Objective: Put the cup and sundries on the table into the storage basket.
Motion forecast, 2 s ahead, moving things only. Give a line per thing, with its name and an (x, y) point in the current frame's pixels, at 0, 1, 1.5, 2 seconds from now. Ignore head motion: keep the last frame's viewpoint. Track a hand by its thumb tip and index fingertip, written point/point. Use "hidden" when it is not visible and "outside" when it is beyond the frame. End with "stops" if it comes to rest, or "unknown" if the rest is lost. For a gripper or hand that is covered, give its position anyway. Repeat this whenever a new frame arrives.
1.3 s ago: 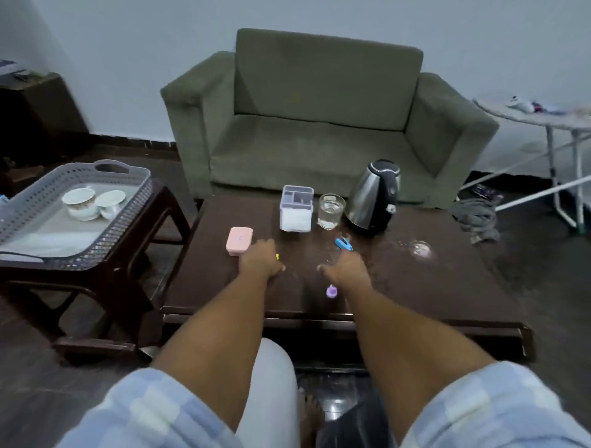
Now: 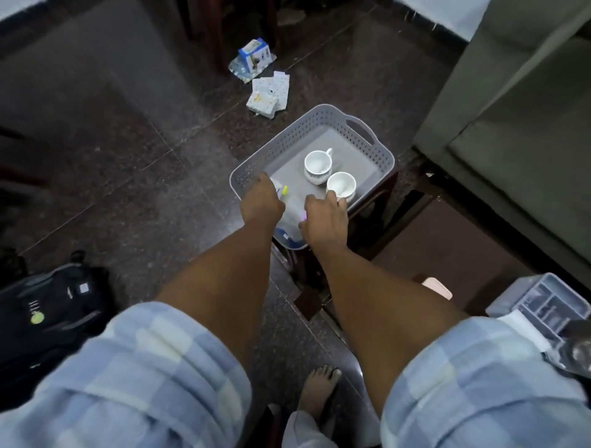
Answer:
pink small box: (437, 289) (434, 290) (455, 220) (282, 166)
blue stapler: hidden (573, 415) (537, 342) (319, 206)
left hand: (275, 203)/(261, 183) (455, 318)/(443, 282) (482, 237)/(461, 202) (293, 175)/(269, 161)
right hand: (306, 220)/(310, 210) (553, 421)/(581, 422) (519, 347)/(533, 347) (318, 213)/(329, 207)

